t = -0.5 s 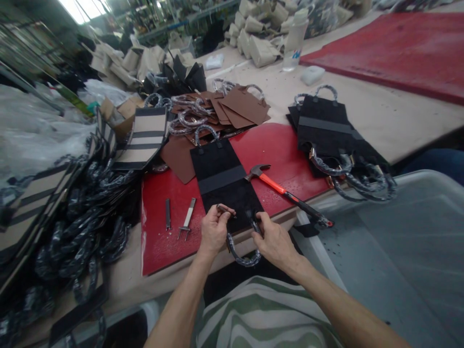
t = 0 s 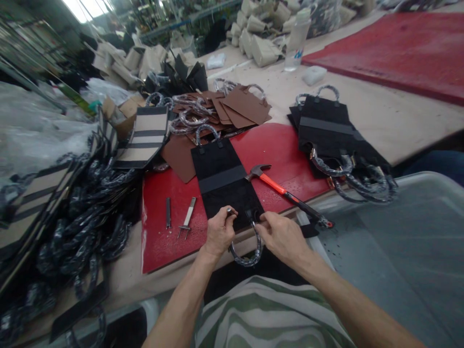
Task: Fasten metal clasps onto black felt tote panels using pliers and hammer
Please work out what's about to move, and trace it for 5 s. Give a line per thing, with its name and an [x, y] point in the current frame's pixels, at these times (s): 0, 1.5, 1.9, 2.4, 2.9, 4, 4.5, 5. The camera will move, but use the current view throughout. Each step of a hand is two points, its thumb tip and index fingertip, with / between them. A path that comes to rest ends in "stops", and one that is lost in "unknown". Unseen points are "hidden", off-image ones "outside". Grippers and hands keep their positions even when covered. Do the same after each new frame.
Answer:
black felt tote panel with wrapped handles: [224, 184] [224, 184] [224, 184] [224, 184] [224, 184] [213, 197] [287, 76] [335, 130]
claw hammer with orange and black handle: [281, 191] [350, 184] [293, 206] [290, 198] [286, 189] stops
slim round metal punch: [231, 212] [235, 214] [235, 215] [232, 213] [228, 210] hidden hidden [195, 220]
right hand: [260, 224]/[261, 219] [288, 222]/[293, 231] [285, 220]/[288, 227] unknown

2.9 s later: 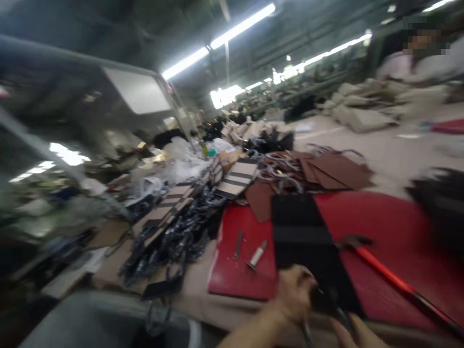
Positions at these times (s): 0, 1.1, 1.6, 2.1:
black felt tote panel with wrapped handles: [308, 249] [295, 253] [408, 163] outside
slim round metal punch: [307, 278] hidden hidden [264, 268]
right hand: [310, 281]/[310, 294] [322, 308]/[333, 317] outside outside

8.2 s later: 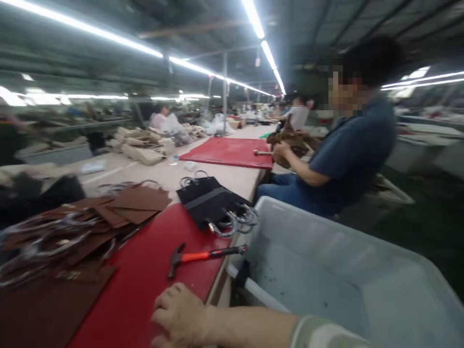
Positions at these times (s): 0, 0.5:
right hand: outside/[158, 320] [159, 327]/[162, 314]

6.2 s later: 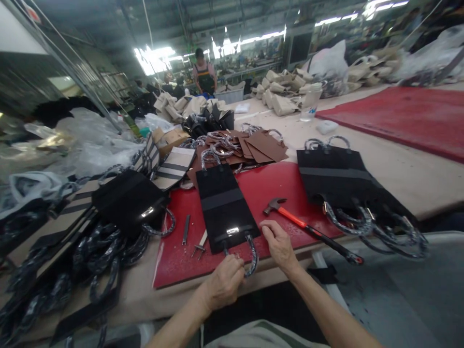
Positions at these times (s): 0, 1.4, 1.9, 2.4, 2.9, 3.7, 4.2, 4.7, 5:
flat metal two-pronged punch: [202, 241] [202, 241] [202, 241] [202, 241] [202, 241] [202, 241] [202, 241] [202, 241] [192, 240]
left hand: [242, 275]/[247, 276] [210, 233]/[211, 233] [202, 237]/[202, 237] [181, 243]/[179, 247] [182, 235]/[179, 241] [187, 235]/[181, 238] unknown
right hand: [265, 226]/[261, 227] [273, 248]/[263, 231] [269, 252]/[260, 238] [261, 236]/[262, 226] [259, 240]/[260, 231] [260, 235]/[261, 233] [265, 242]/[264, 237] [265, 241]/[264, 237] [262, 236]/[261, 233]

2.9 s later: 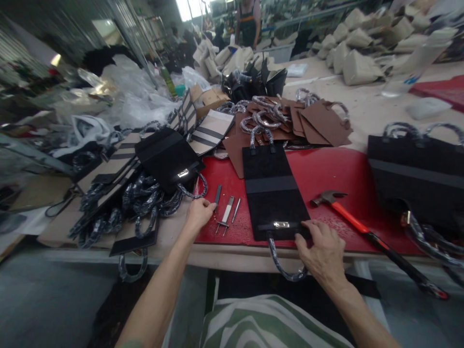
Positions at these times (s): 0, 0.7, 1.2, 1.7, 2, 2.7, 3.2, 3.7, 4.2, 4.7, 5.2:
flat metal two-pronged punch: [227, 214] [227, 214] [227, 214] [227, 214] [222, 214] [235, 210] [239, 219] [242, 218] [245, 223] [251, 224] [256, 222]
right hand: [300, 232]/[302, 223] [302, 227]/[303, 225] [308, 237]/[308, 232] [307, 236]/[307, 231] [305, 229]/[304, 226] [304, 229]/[303, 225] [303, 229]/[303, 225] [302, 228]/[302, 225] [300, 248]/[302, 234] [301, 254]/[303, 240] [302, 256]/[304, 242]

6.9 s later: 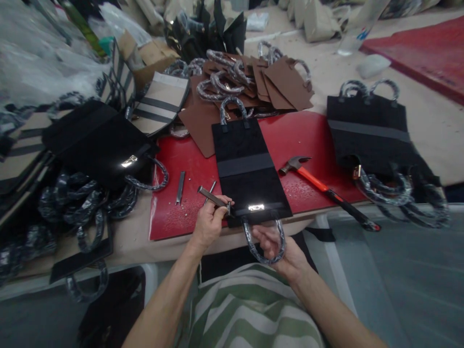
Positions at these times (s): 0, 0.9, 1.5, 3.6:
flat metal two-pronged punch: [215, 199] [210, 198] [212, 207] [228, 186]
left hand: [225, 206]/[228, 203] [223, 205]/[226, 203] [228, 216]/[231, 212] [236, 199]/[239, 193]

